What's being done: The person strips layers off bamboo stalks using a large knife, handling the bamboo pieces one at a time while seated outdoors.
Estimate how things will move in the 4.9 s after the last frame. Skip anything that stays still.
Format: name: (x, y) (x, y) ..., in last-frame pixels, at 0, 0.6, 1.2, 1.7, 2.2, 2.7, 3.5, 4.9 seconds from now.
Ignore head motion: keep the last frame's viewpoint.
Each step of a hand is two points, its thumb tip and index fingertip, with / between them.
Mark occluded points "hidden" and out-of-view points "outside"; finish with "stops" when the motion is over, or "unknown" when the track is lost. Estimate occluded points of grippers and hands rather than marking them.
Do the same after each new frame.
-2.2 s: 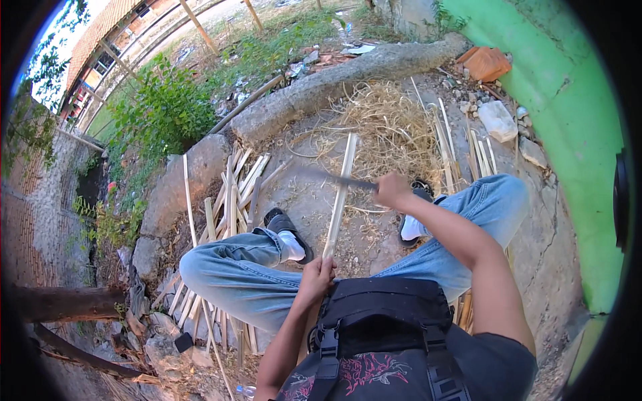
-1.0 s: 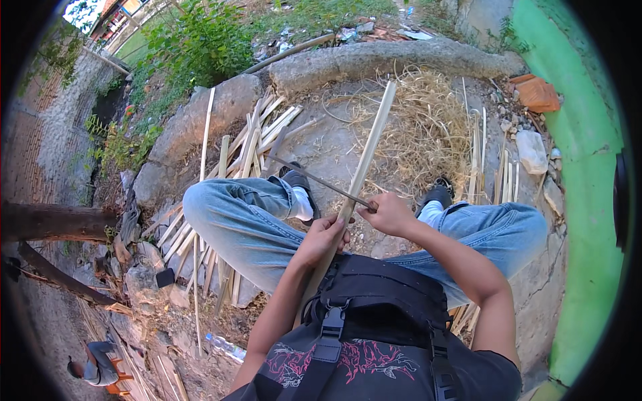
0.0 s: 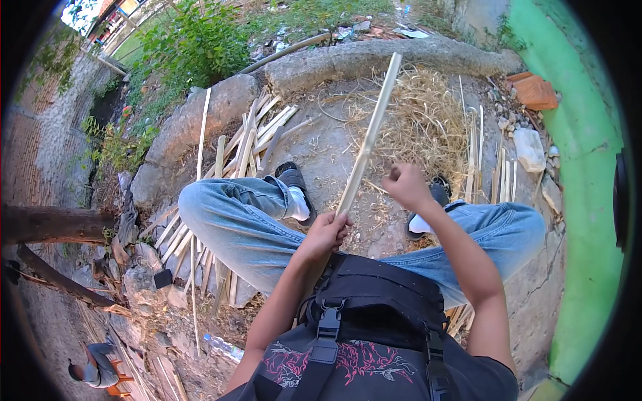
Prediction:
large knife with wooden handle: (392, 165) (321, 191) (326, 196) (338, 177) (346, 165) (348, 165) (361, 149) (372, 134)
left hand: (345, 210)/(349, 223) (341, 206)/(343, 215) (343, 208)/(346, 219) (344, 211)/(345, 220) (345, 211)/(345, 221) (343, 214)/(344, 223) (343, 216)/(343, 225) (316, 235)/(321, 250)
right hand: (380, 174)/(391, 179) (367, 204)/(372, 203) (366, 208)/(371, 206) (369, 195)/(376, 195) (373, 189)/(377, 189) (372, 186)/(377, 189) (380, 176)/(383, 173) (387, 162)/(392, 164)

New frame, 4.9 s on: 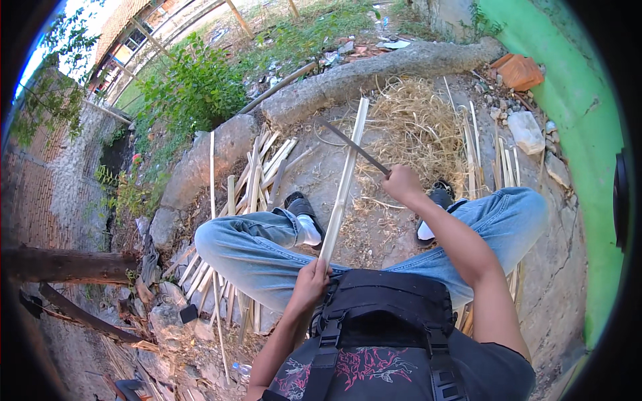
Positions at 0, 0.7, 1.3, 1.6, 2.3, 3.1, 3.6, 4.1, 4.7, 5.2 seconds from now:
large knife with wooden handle: (363, 153) (374, 123) (338, 210) (343, 191) (360, 179) (378, 168) (396, 168) (408, 142) (376, 174) (346, 202)
pale bamboo strip: (335, 221) (348, 211) (345, 222) (346, 223) (349, 225) (353, 227) (355, 221) (351, 220) (358, 226) (351, 226)
left hand: (322, 255)/(330, 269) (310, 265)/(316, 264) (342, 219)/(349, 235) (342, 224)/(349, 240) (346, 228)/(353, 246) (349, 229)/(353, 245) (350, 228)/(353, 243) (352, 225)/(355, 238) (366, 250)/(352, 252) (365, 248)/(354, 247)
right hand: (381, 177)/(387, 178) (364, 165)/(371, 178) (377, 207)/(386, 203) (383, 203)/(387, 202) (391, 192)/(397, 191) (395, 176)/(400, 177) (397, 176)/(404, 176) (405, 162)/(411, 169) (421, 165)/(426, 165) (381, 220)/(388, 219)

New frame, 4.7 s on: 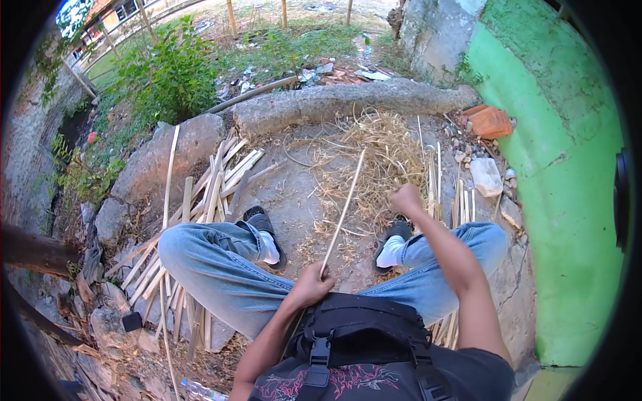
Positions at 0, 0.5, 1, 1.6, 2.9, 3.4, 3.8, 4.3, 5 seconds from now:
large knife with wooden handle: (353, 201) (320, 225) (339, 203) (360, 177) (366, 157) (301, 241) (415, 156) (297, 238) (402, 170)
pale bamboo strip: (329, 251) (322, 250) (326, 255) (315, 249) (323, 240) (331, 240) (315, 244) (324, 246) (323, 245)
left hand: (335, 275)/(321, 275) (334, 272)/(322, 270) (330, 278)/(321, 277) (319, 257)/(316, 261) (317, 250)/(318, 264) (320, 248)/(321, 266) (306, 248)/(310, 272) (317, 256)/(325, 269) (316, 259)/(320, 270)
right hand: (392, 198)/(396, 199) (355, 247)/(360, 247) (387, 206)/(391, 207) (380, 203)/(388, 209) (366, 205)/(374, 212) (347, 245)/(352, 243) (405, 181)/(406, 189) (345, 246)/(351, 242) (395, 185)/(399, 192)

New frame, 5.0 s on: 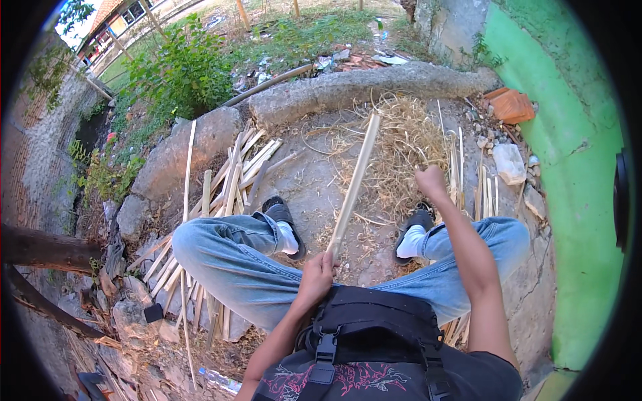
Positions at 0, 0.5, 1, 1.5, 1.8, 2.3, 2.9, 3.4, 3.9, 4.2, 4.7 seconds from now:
large knife with wooden handle: (417, 155) (312, 230) (416, 156) (379, 157) (428, 140) (392, 135) (428, 142) (425, 144) (456, 136) (468, 138) (513, 145)
pale bamboo strip: (337, 236) (333, 235) (334, 240) (328, 241) (327, 232) (325, 221) (342, 227) (336, 248) (341, 251) (331, 254) (207, 182)
left hand: (329, 250)/(334, 261) (326, 246)/(334, 256) (328, 252)/(329, 265) (325, 254)/(331, 265) (324, 251)/(332, 260) (322, 239)/(329, 248) (315, 259)/(314, 252) (329, 287)/(320, 268) (331, 290)/(317, 267) (329, 282)/(320, 262) (205, 269)/(197, 255)
right hand: (410, 172)/(415, 178) (356, 240)/(362, 237) (410, 169)/(416, 174) (400, 184)/(404, 185) (415, 159)/(422, 165) (381, 174)/(390, 181) (392, 164)/(402, 170) (391, 165)/(398, 170) (420, 144)/(427, 147) (431, 139)/(432, 141) (494, 150)/(489, 158)

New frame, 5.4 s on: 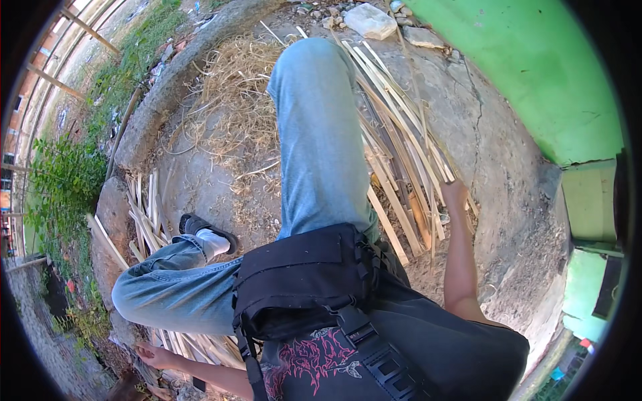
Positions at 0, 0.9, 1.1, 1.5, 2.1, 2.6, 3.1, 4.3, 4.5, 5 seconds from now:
large knife with wooden handle: (442, 165) (428, 186) (447, 184) (456, 168) (443, 157) (429, 161) (429, 151) (438, 144) (454, 138) (450, 82)
wide bamboo strip with greenish skin: hidden hidden hidden hidden hidden (415, 166) (415, 166) (424, 161) (434, 153) (433, 100)
left hand: (138, 334)/(134, 343) (147, 310)/(139, 310) (161, 299)/(141, 311) (192, 294)/(171, 280) (153, 300)/(127, 306) (209, 301)/(190, 292) (211, 302)/(193, 292) (214, 304)/(198, 291) (218, 301)/(202, 288) (193, 285)/(178, 275)
right hand: (444, 181)/(452, 184) (430, 210)/(435, 209) (444, 203)/(448, 204) (451, 186)/(455, 187) (439, 177)/(447, 177) (431, 187)/(439, 184) (427, 178)/(435, 180) (431, 182)/(436, 177) (447, 183)/(458, 177) (445, 141)/(462, 141)

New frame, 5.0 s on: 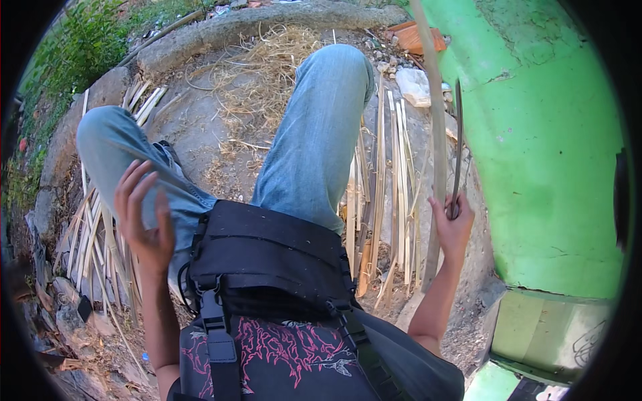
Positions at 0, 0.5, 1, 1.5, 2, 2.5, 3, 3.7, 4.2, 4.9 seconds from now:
large knife with wooden handle: (458, 155) (258, 60) (316, 1) (210, 117) (208, 114) (288, 30) (215, 88) (223, 99) (204, 134) (221, 76)
wide bamboo strip with greenish skin: (439, 160) (184, 180) (168, 203) (182, 184) (199, 162) (216, 143) (213, 150) (205, 157) (205, 159) (200, 159)
left hand: (156, 190)/(151, 170) (139, 178)/(133, 126) (146, 247)/(140, 239) (175, 204)/(183, 208) (192, 182)/(198, 197) (204, 170)/(207, 194) (215, 142)/(222, 164) (198, 143)/(209, 171) (232, 178)/(208, 175) (220, 183)/(203, 179)
right hand: (431, 198)/(444, 205) (334, 223)/(359, 181) (324, 51)/(363, 66) (229, 129)/(250, 107) (240, 130)/(268, 126) (250, 79)/(275, 81) (252, 100)/(273, 102) (269, 108)/(282, 104) (259, 125)/(268, 121) (257, 96)/(270, 99)

